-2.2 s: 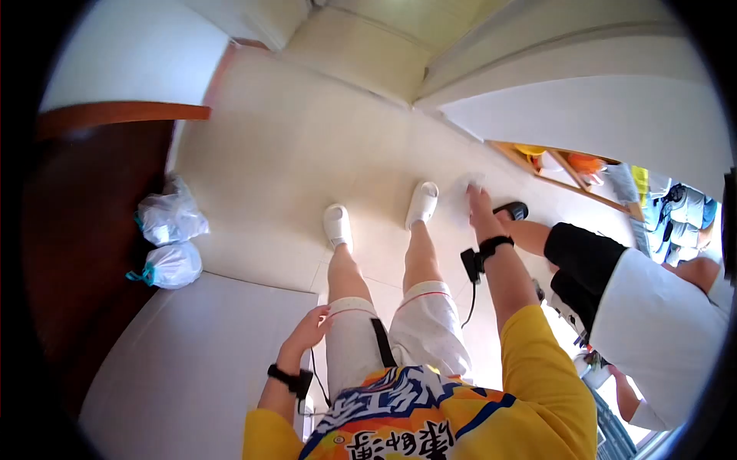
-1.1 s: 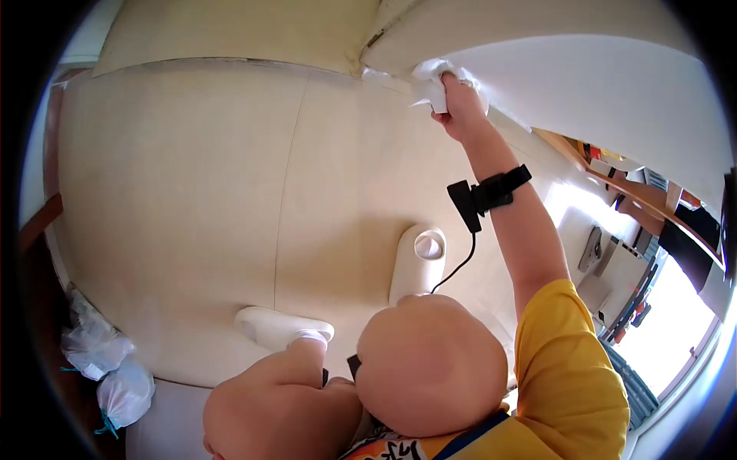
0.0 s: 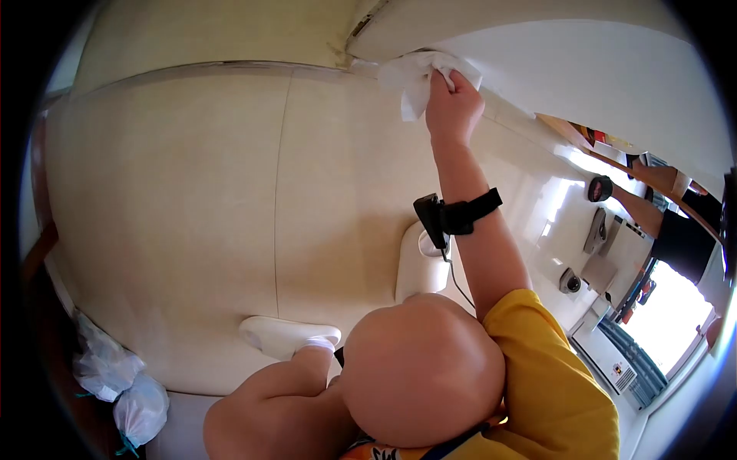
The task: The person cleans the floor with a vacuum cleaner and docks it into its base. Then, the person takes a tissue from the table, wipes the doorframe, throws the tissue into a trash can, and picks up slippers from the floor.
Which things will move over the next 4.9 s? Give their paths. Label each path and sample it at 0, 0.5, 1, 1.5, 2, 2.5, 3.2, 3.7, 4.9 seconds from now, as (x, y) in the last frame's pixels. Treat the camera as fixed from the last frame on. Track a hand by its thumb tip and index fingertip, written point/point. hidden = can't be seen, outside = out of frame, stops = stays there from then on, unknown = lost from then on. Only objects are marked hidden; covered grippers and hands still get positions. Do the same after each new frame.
white tissue: (421, 76) (406, 90) (421, 82) (415, 90) (369, 79) (347, 80) (382, 82) (532, 140) (443, 136)
left hand: (414, 382)/(447, 363) (385, 387)/(408, 364) (358, 400)/(378, 368) (341, 435)/(345, 396) (318, 459)/(308, 434) outside/(286, 459) outside outside (185, 238)/(178, 231)
right hand: (436, 72)/(435, 83) (412, 73)/(416, 68) (422, 88)/(423, 73) (407, 113)/(406, 107) (364, 91)/(368, 71) (351, 101)/(343, 91) (393, 97)/(382, 84) (516, 141)/(520, 135) (441, 156)/(437, 137)

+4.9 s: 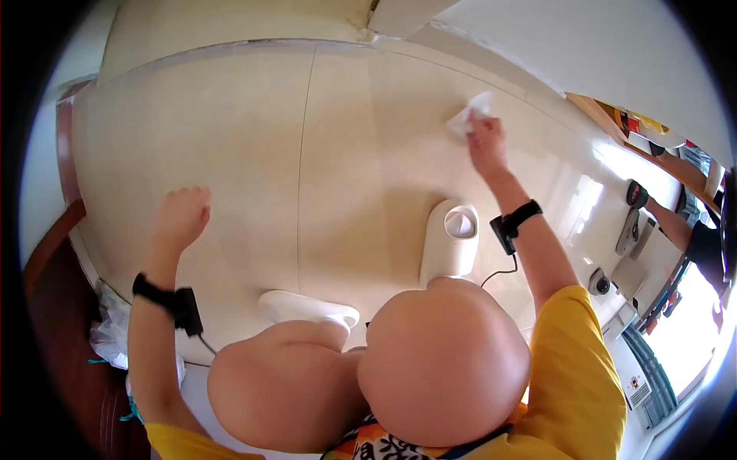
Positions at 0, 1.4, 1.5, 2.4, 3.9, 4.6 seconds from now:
white tissue: (471, 114) (441, 112) (486, 150) (539, 100) (384, 50) (382, 31)
left hand: (207, 206)/(201, 200) (310, 184)/(314, 194) (309, 189)/(312, 198) (305, 194)/(310, 201) (303, 201)/(307, 208) (304, 209)/(308, 214)
right hand: (469, 134)/(466, 114) (451, 141)/(432, 117) (487, 170)/(479, 149) (522, 108)/(527, 105) (371, 87)/(372, 66) (386, 70)/(372, 44)

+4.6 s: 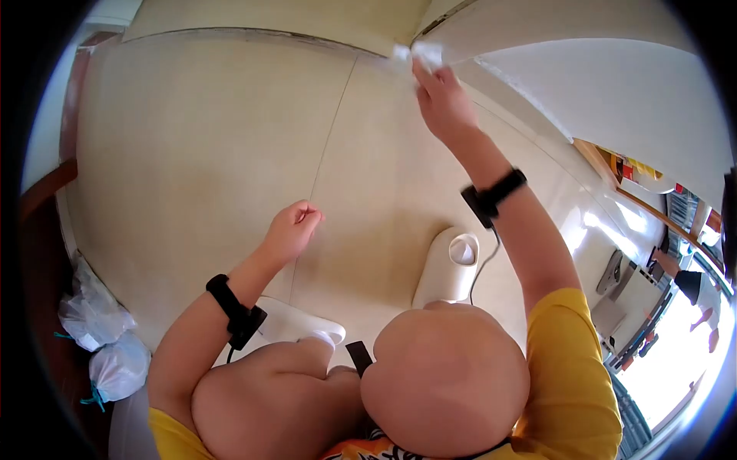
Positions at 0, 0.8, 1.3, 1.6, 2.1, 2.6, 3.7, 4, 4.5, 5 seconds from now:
white tissue: (424, 55) (366, 22) (434, 121) hidden hidden outside (593, 437) (601, 425) (599, 417) (611, 400)
left hand: (316, 216)/(319, 222) (325, 221)/(328, 228) (272, 274)/(274, 271) unknown
right hand: (420, 93)/(412, 65) (380, 56)/(380, 29) (462, 123)/(425, 99) unknown

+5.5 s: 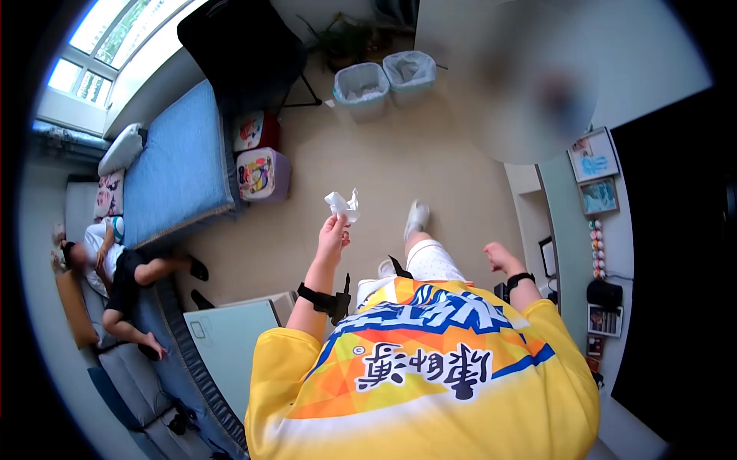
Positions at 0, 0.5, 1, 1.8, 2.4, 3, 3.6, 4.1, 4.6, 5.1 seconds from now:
white tissue: (343, 206) (350, 76) (376, 62) hidden hidden hidden hidden hidden hidden hidden
gray clog slipper: (327, 455) (327, 455) (327, 455) (327, 455) (327, 455) (327, 455) (327, 455) (327, 455) (327, 455) (345, 455)
left hand: (343, 212)/(346, 213) (349, 74)/(345, 77) (360, 75)/(358, 78) (471, 221)/(468, 217) (503, 357)/(503, 351) (479, 440)/(479, 437) outside outside outside outside
right hand: (487, 249)/(483, 250) (477, 133)/(471, 130) (465, 149)/(463, 150) outside outside outside outside outside outside (351, 459)/(348, 458)

